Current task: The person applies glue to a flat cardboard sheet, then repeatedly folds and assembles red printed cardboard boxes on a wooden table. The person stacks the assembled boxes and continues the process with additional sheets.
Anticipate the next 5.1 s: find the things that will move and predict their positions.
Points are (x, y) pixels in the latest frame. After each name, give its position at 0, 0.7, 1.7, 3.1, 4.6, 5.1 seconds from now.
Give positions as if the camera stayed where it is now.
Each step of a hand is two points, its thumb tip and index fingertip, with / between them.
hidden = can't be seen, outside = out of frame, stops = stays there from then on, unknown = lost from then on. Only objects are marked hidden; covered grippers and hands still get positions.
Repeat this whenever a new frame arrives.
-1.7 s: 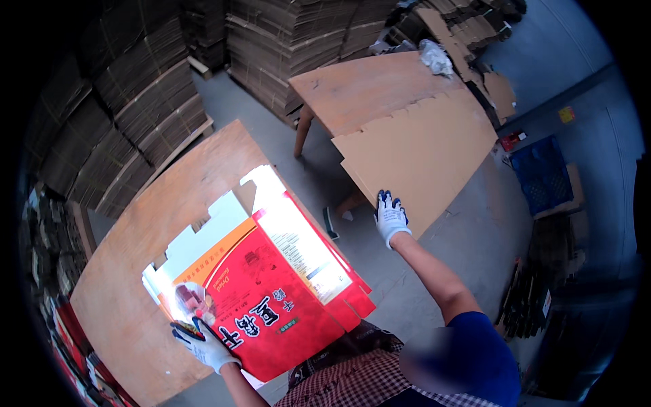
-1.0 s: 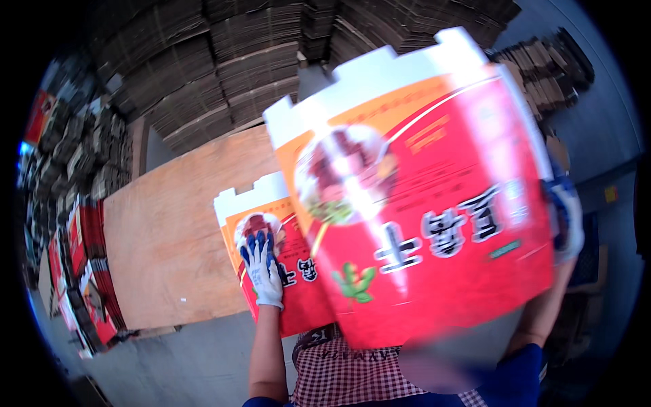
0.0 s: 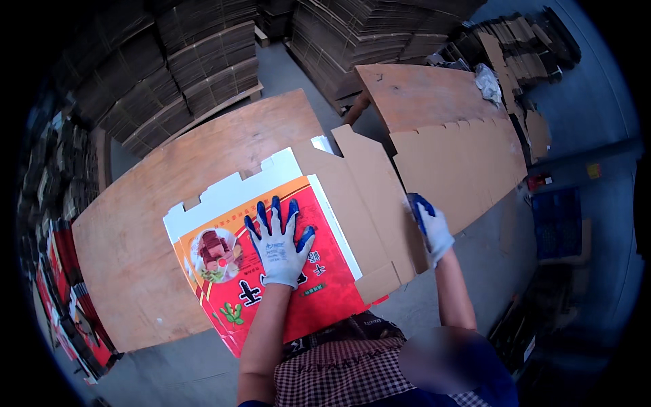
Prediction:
red printed cardboard box blank: (305, 249) (287, 256) (289, 248) (290, 251) (282, 251) hidden
red printed cardboard box blank: (458, 173) (458, 173) (458, 173) (458, 173) (501, 165) (287, 252)
left hand: (309, 235)/(291, 209) (310, 235)/(293, 207) (291, 164)/(288, 141) (303, 158)/(299, 138) (250, 269)/(227, 249) (221, 289)/(195, 264)
right hand: (416, 202)/(414, 193) (315, 173)/(310, 160) (316, 170)/(307, 161) (310, 179)/(314, 156) (615, 208)/(608, 168) (368, 246)/(368, 215)

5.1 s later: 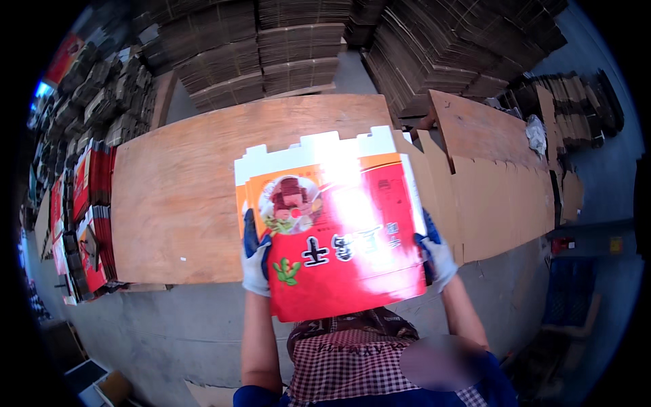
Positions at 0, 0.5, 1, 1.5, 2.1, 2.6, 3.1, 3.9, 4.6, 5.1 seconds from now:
red printed cardboard box blank: (344, 226) (351, 223) (353, 212) (350, 220) (348, 219) (347, 225) (326, 223) (326, 222) (335, 215) (335, 215)
left hand: (272, 240)/(253, 211) (365, 184)/(358, 156) (382, 151)/(375, 130) (366, 148)/(368, 134) (366, 146)/(363, 138) (366, 144)/(361, 138) (241, 214)/(218, 210) (238, 241)/(220, 235) (269, 225)/(247, 201) (299, 224)/(285, 199)
right hand: (418, 238)/(422, 213) (418, 236)/(425, 217) (457, 185)/(450, 176) (393, 171)/(391, 152) (389, 172)/(388, 156) (395, 232)/(405, 211) (402, 199)/(410, 197) (393, 201)/(411, 185) (427, 209)/(448, 199) (492, 216)/(499, 204)

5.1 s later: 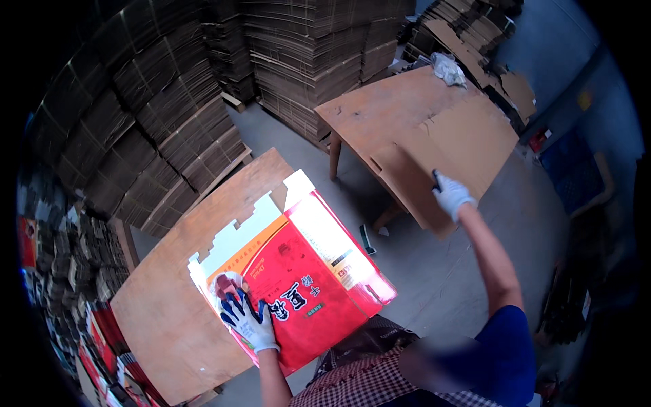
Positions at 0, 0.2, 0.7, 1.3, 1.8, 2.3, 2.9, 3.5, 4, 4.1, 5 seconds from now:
red printed cardboard box blank: (432, 175) (452, 158) (295, 278) (295, 283) (288, 289) (287, 286) (287, 285) (297, 278) (297, 278) (297, 278) hidden
red printed cardboard box blank: hidden hidden (442, 167) (442, 167) (442, 167) (442, 167) (442, 167) (442, 167) (433, 172) (437, 174) (290, 284)
left hand: (261, 306)/(237, 293) (263, 304)/(238, 292) (236, 317)/(227, 299) (298, 260)/(279, 239) (304, 253)/(284, 233) (301, 253)/(282, 232) (292, 236)/(274, 218) (278, 237)/(262, 221) (273, 300)/(258, 281) (278, 307)/(261, 288) (240, 322)/(229, 302)
right hand: (432, 191)/(434, 174) (506, 143)/(501, 136) (354, 249)/(350, 234) (341, 268)/(342, 245) (355, 204)/(346, 196) (298, 219)/(290, 207) (299, 230)/(290, 208) (401, 237)/(415, 210) (440, 202)/(438, 182) (460, 186)/(456, 166) (360, 268)/(349, 233)

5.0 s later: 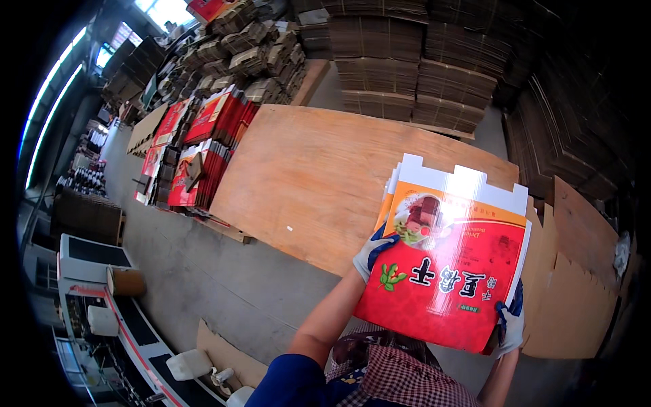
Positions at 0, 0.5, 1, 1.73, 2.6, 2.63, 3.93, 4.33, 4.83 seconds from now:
red printed cardboard box blank: (575, 310) (575, 310) (575, 310) (575, 310) (575, 310) (575, 310) (483, 264) (446, 269) (448, 275)
left hand: (394, 240)/(398, 217) (474, 253)/(478, 226) (477, 259)/(479, 235) (480, 259)/(484, 233) (470, 250)/(478, 226) (470, 250)/(479, 226) (403, 232)/(404, 217) (366, 229)/(361, 199) (477, 261)/(482, 238)
right hand: (499, 303)/(515, 275) (479, 304)/(499, 283) (544, 280)/(538, 270) (499, 228)/(501, 214) (511, 325)/(532, 320) (514, 322)/(536, 318) (544, 291)/(549, 272) (465, 309)/(487, 291) (537, 299)/(535, 295)

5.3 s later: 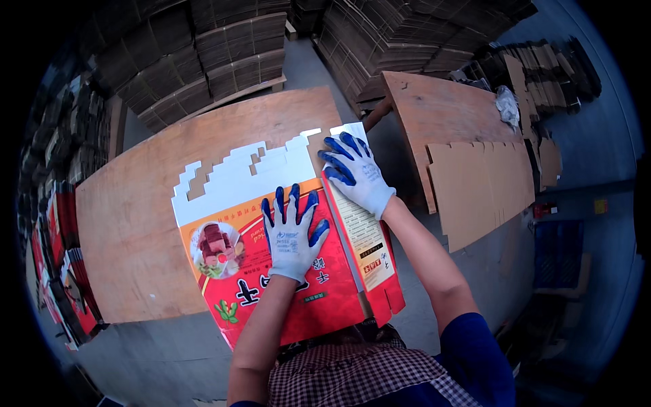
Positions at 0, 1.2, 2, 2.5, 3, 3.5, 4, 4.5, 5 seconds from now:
red printed cardboard box blank: (483, 190) (483, 190) (483, 190) (483, 190) (483, 190) (488, 188) (470, 205) (304, 240) (289, 238)
left hand: (324, 228)/(312, 200) (307, 162)/(302, 137) (309, 156)/(303, 144) (305, 161)/(296, 140) (253, 195)/(237, 171) (255, 243)/(240, 215) (253, 241)/(253, 219) (213, 265)/(196, 217) (194, 272)/(195, 237)
right hand: (329, 173)/(323, 154) (325, 177)/(322, 166) (323, 177)/(323, 166) (326, 205)/(324, 180) (416, 253)/(439, 231) (453, 227)/(459, 213) (609, 262)/(611, 226) (379, 263)/(390, 228) (375, 285)/(387, 246)

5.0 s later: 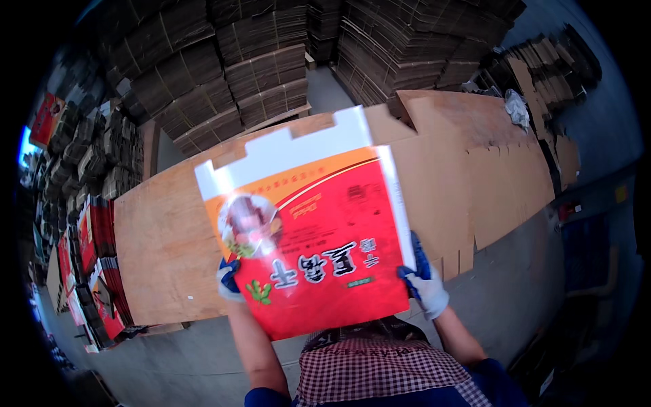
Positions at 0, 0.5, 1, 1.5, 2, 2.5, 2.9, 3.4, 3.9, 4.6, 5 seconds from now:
red printed cardboard box blank: (325, 229) (327, 251) (321, 252) (317, 252) (315, 258) (318, 251) (335, 234) (338, 224) (338, 224) (338, 224) hidden
stack of flat brown cardboard sheets: (511, 188) (511, 188) (511, 188) (511, 188) (511, 188) (511, 188) (511, 188) (503, 186) (497, 203) (502, 218) (523, 215)
left hand: (236, 268)/(238, 239) (338, 228)/(323, 202) (343, 226)/(329, 201) (340, 222)/(331, 200) (338, 222)/(330, 200) (227, 260)/(223, 259) (248, 238)/(220, 232) (273, 240)/(255, 223) (284, 233)/(263, 213) (430, 194)/(445, 167) (492, 234)/(498, 229)
right hand: (403, 273)/(412, 239) (386, 273)/(389, 246) (413, 194)/(404, 181) (345, 186)/(340, 172) (352, 220)/(350, 196) (400, 209)/(410, 199) (405, 209)/(408, 196) (446, 244)/(469, 227) (451, 200)/(476, 192) (452, 176)/(474, 181) (454, 186)/(466, 184)

